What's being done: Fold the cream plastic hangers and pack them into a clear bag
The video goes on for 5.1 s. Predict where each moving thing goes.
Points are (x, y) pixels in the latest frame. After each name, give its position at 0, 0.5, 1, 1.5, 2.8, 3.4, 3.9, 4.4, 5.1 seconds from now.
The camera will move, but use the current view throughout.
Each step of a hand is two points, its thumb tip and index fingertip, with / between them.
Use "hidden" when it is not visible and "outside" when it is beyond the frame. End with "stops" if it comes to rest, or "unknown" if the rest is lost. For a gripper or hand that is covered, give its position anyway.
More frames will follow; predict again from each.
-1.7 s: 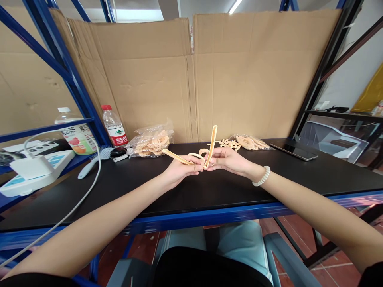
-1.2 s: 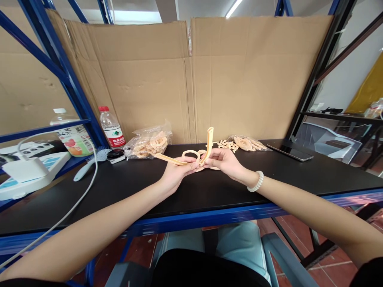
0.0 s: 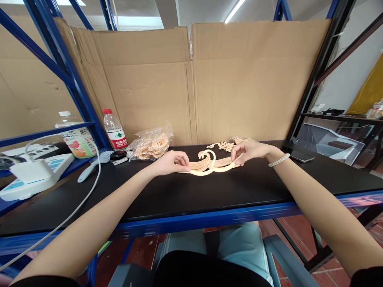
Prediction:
cream plastic folding hanger: (212, 168) (208, 167) (205, 170) (201, 156) (201, 153) (204, 154) stops
cream plastic folding hanger: (208, 163) (208, 163) (204, 166) (201, 154) (201, 151) (204, 151) stops
cream plastic folding hanger: (208, 161) (208, 161) (204, 163) (201, 152) (202, 149) stops
cream plastic folding hanger: (207, 159) (207, 159) (204, 161) (201, 151) (202, 147) stops
left hand: (191, 172)/(187, 167) (181, 172)/(180, 175) (207, 179)/(202, 163) (200, 161)/(198, 153) (200, 157)/(200, 151) (201, 157)/(201, 154) (200, 157)/(200, 155) (191, 162)/(193, 161) (192, 164)/(195, 165)
right hand: (237, 165)/(234, 162) (233, 171)/(234, 170) (206, 176)/(208, 159) (202, 159)/(204, 151) (206, 147)/(208, 150) (232, 129)/(230, 136) (234, 130)/(229, 134) (241, 142)/(238, 145) (242, 146)/(243, 152)

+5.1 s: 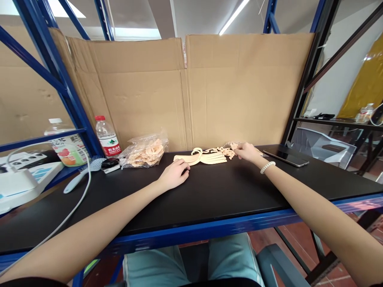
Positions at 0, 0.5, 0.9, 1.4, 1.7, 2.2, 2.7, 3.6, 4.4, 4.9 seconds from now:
cream plastic folding hanger: (200, 160) (200, 160) (200, 160) (200, 160) (200, 160) (199, 165) (201, 166) (195, 165) (192, 159) (194, 160)
cream plastic hanger extension piece: hidden hidden hidden hidden hidden hidden hidden (236, 146) (227, 162) (227, 162)
right hand: (237, 152)/(239, 157) (235, 156)/(236, 161) (237, 155)/(234, 156) (235, 158)/(231, 159) (234, 160)/(230, 162) (237, 161)/(232, 162) (233, 162)/(237, 163) (224, 157)/(226, 157) (225, 164)/(228, 163) (224, 167)/(229, 164)

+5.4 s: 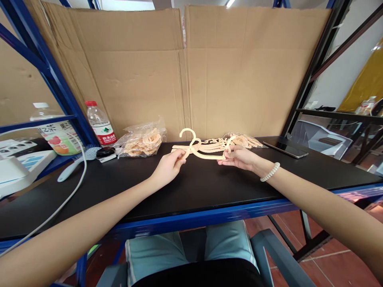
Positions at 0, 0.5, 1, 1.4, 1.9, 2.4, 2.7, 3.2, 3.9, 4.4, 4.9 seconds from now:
cream plastic folding hanger: (191, 148) (190, 147) (187, 146) (194, 156) (200, 156) stops
cream plastic folding hanger: (199, 148) (199, 148) (199, 148) (199, 148) (199, 148) (199, 148) (199, 148) (199, 148) (198, 147) (198, 148) (195, 140)
cream plastic hanger extension piece: (229, 143) (235, 140) (235, 135) (237, 154) (242, 157) stops
left hand: (183, 160)/(184, 161) (184, 159)/(186, 161) (183, 159)/(184, 162) (184, 163)/(187, 163) (174, 163)/(176, 164) (174, 164)/(177, 163) (182, 163)/(186, 158) (174, 149)/(174, 148) (186, 150)/(190, 150) (187, 151)/(186, 154) (184, 142)/(185, 145)
right hand: (223, 157)/(228, 153) (223, 152)/(229, 150) (223, 146)/(225, 143) (237, 154)/(238, 151) (243, 155)/(243, 155) (240, 151)/(238, 153) (235, 138)/(233, 141) (226, 137)/(225, 142) (219, 136)/(218, 139) (219, 149)/(218, 151) (223, 132)/(219, 133)

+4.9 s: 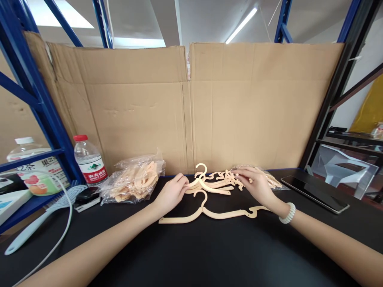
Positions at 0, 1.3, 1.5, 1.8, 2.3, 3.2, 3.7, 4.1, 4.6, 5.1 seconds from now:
cream plastic folding hanger: (200, 180) (184, 190) (184, 189) (187, 191) (189, 194) (190, 193) (191, 191) (191, 189) (188, 187) (201, 213)
cream plastic hanger extension piece: hidden (243, 180) (244, 181) (235, 187) (235, 187) (234, 187) (237, 187) (244, 186) (245, 194) (257, 215)
left hand: (187, 184)/(188, 187) (178, 201)/(178, 197) (178, 201)/(178, 197) (179, 202)/(180, 199) (181, 203)/(181, 201) (182, 203)/(181, 201) (182, 204)/(183, 202) (183, 205)/(183, 200) (181, 202)/(181, 200) (186, 223)/(186, 229)
right hand: (236, 175)/(230, 174) (236, 193)/(236, 190) (236, 193)/(236, 195) (232, 195)/(236, 201) (231, 196)/(235, 202) (231, 200)/(236, 204) (231, 203)/(236, 206) (232, 198)/(232, 199) (253, 196)/(251, 192) (259, 212)/(262, 214)

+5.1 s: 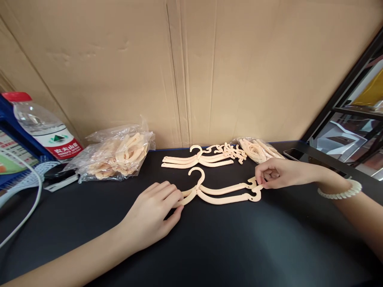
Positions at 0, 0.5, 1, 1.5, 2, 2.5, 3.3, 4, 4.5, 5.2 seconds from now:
cream plastic folding hanger: (198, 187) (198, 187) (200, 186) (198, 182) (198, 180) (196, 177) stops
cream plastic folding hanger: (197, 191) (199, 190) (199, 189) (197, 185) (197, 183) (194, 179) (193, 182) stops
cream plastic hanger extension piece: (254, 181) (254, 181) (248, 177) (251, 176) (250, 176) (242, 172) (245, 170) stops
cream plastic hanger extension piece: (259, 190) (255, 180) (256, 180) (255, 177) (255, 177) (249, 176) stops
left hand: (179, 202)/(179, 208) (180, 199)/(182, 203) (177, 198)/(183, 196) (174, 192)/(180, 192) (174, 192)/(180, 192) (172, 190)/(177, 189) (166, 181)/(172, 179) (165, 181)/(170, 181) (176, 166)/(184, 162) (185, 156)/(183, 157)
right hand: (261, 187)/(264, 188) (261, 176)/(261, 175) (251, 195)/(238, 179) (247, 186)/(243, 180) (246, 186)/(242, 174) (242, 184)/(237, 173) (244, 170)/(238, 166) (248, 154)/(245, 157) unknown

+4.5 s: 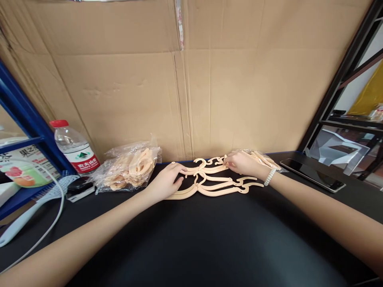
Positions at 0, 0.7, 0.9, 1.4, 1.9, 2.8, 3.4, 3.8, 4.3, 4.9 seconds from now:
cream plastic folding hanger: (200, 173) (198, 166) (195, 156) (185, 171) (185, 176) (186, 180) (186, 180) (186, 178) (185, 174) (184, 172)
cream plastic hanger extension piece: hidden (229, 148) (229, 150) (226, 159) (245, 160) (235, 169) (240, 168) (243, 167) (248, 167) (246, 164)
left hand: (181, 176)/(188, 173) (189, 167)/(187, 169) (187, 162)/(185, 164) (183, 180)/(181, 177) (180, 187)/(180, 184) (181, 188)/(181, 186) (181, 188)/(181, 186) (182, 188)/(183, 185) (182, 186)/(182, 184) (180, 185)/(180, 183)

